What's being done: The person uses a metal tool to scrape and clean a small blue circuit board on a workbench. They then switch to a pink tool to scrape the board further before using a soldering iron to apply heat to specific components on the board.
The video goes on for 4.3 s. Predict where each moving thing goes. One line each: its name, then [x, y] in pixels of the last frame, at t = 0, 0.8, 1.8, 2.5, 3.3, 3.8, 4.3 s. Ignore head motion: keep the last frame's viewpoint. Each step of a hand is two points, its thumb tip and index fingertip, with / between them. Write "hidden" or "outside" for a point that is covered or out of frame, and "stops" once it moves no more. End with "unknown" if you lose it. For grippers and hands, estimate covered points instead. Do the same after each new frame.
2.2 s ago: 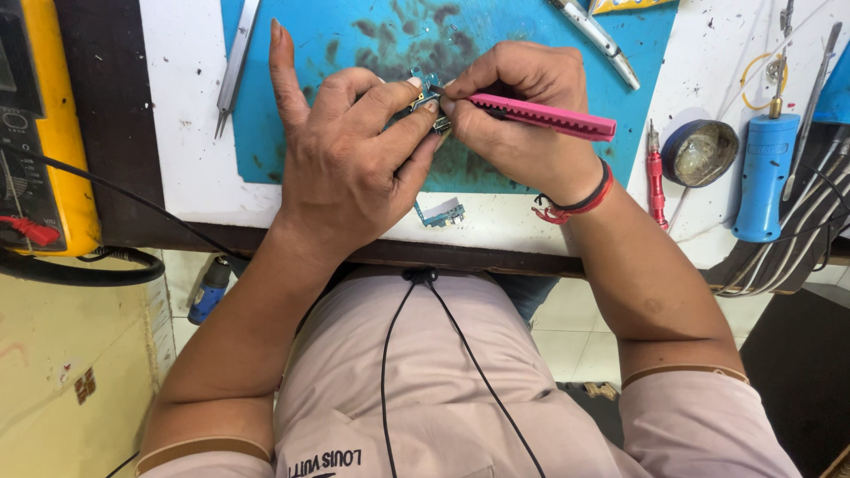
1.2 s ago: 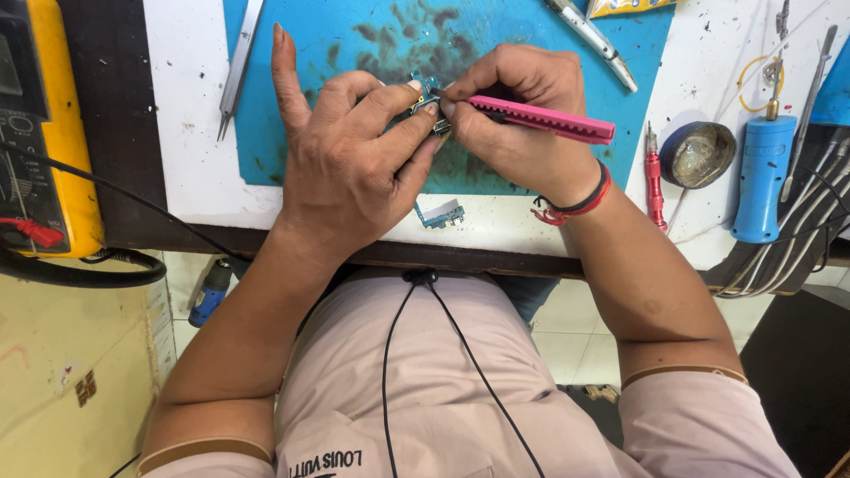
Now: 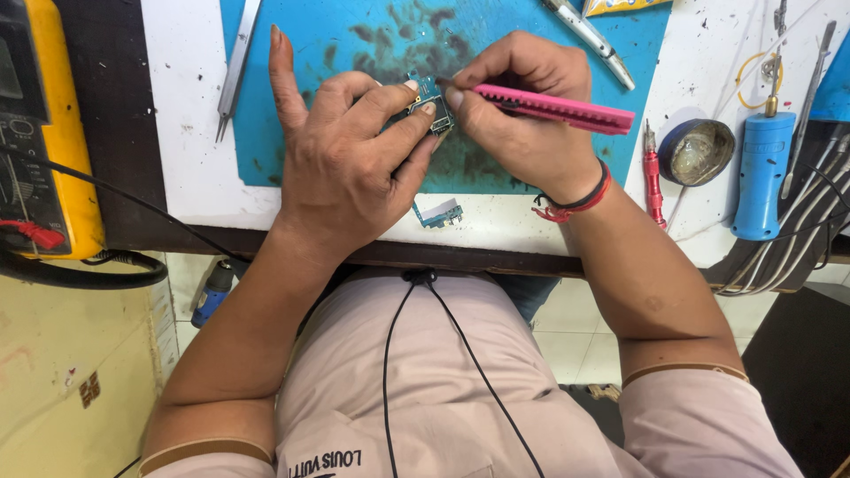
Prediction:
pink utility knife: [545, 108] [542, 109] [545, 27] stops
metal tweezers: [236, 64] [236, 64] [216, 58] [544, 73] [525, 106] [531, 100] [534, 100]
small blue circuit board: [429, 104] [427, 103] [408, 130] [424, 119] [427, 111] stops
left hand: [426, 137]/[427, 115] [425, 138]/[426, 117] [219, 122]/[209, 97] [417, 151]/[406, 124] [421, 148]/[415, 119] stops
right hand: [454, 97]/[465, 93] [457, 97]/[463, 93] [437, 115]/[462, 113] [447, 59]/[470, 53] [465, 104]/[465, 86] [446, 91]/[442, 78] [451, 90]/[448, 81]

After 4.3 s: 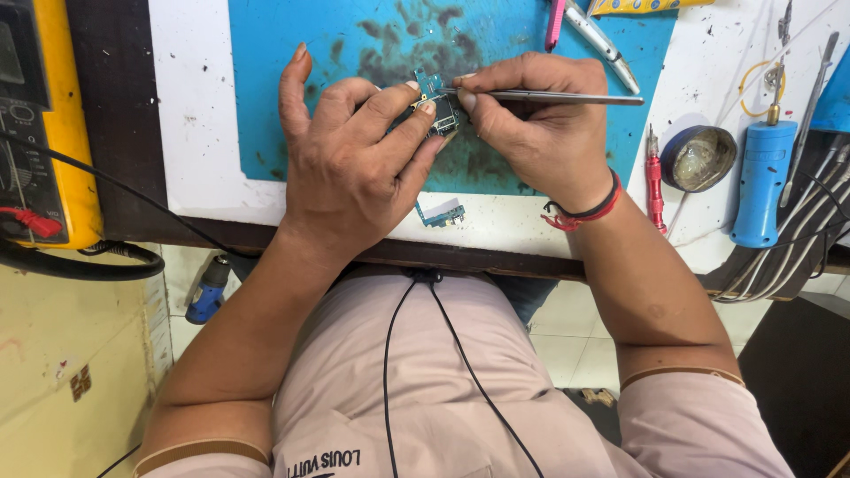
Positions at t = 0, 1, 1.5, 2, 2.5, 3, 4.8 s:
metal tweezers: [545, 97] [482, 31] stops
small blue circuit board: [437, 106] [425, 123] stops
left hand: [431, 140]/[424, 114] [348, 91]/[304, 39] unknown
right hand: [462, 86]/[459, 77] [758, 104]/[763, 107] unknown

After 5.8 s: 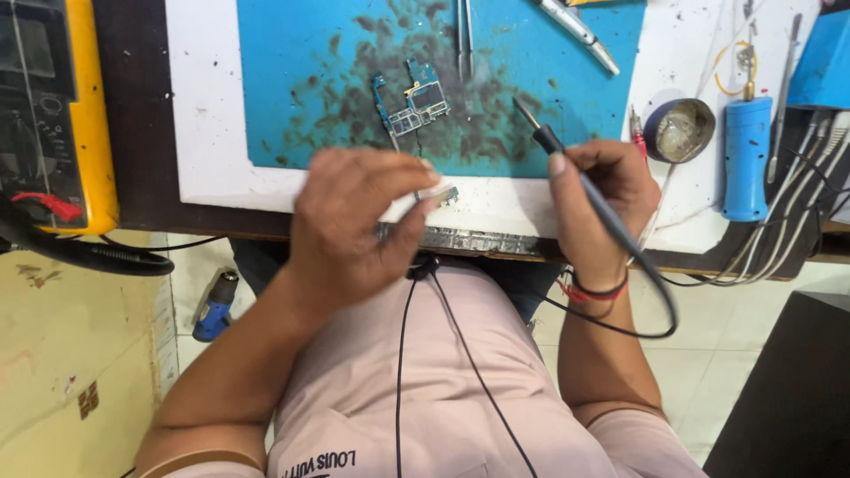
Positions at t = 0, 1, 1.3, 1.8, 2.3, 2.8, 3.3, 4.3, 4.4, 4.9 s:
small blue circuit board: [416, 110] [416, 110] [417, 112] [410, 113] [413, 113] [422, 108] [421, 86] [408, 90] stops
grey soldering iron: [584, 190] [561, 149] [529, 79] [583, 47] [554, 111] [551, 97] [599, 35] [659, 37] [598, 49] [538, 88]
left hand: [433, 201]/[429, 182] [395, 70]/[387, 42] [403, 82]/[395, 44] [396, 81]/[391, 53] [383, 77]/[388, 52] [400, 133]/[386, 48] [386, 98]/[388, 34] [396, 62]/[393, 7] [391, 63]/[388, 12] [387, 57]/[383, 21]
right hand: [555, 160]/[569, 157] [508, 106]/[520, 94] [474, 38]/[506, 10] outside [477, 83]/[497, 76] [488, 62]/[504, 54] outside [589, 3]/outside [525, 22]/[530, 9] [470, 73]/[492, 68]

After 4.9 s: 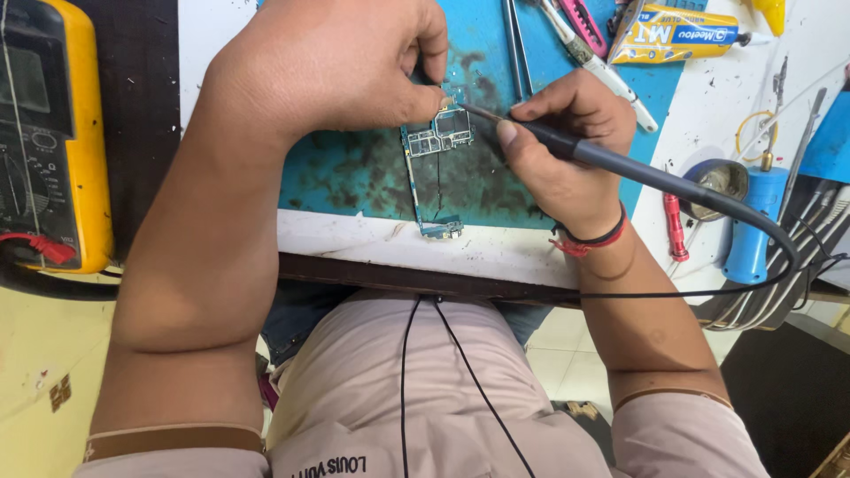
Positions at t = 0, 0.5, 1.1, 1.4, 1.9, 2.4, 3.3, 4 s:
left hand: [426, 103]/[425, 63] [424, 105]/[426, 73] [424, 103]/[427, 80] stops

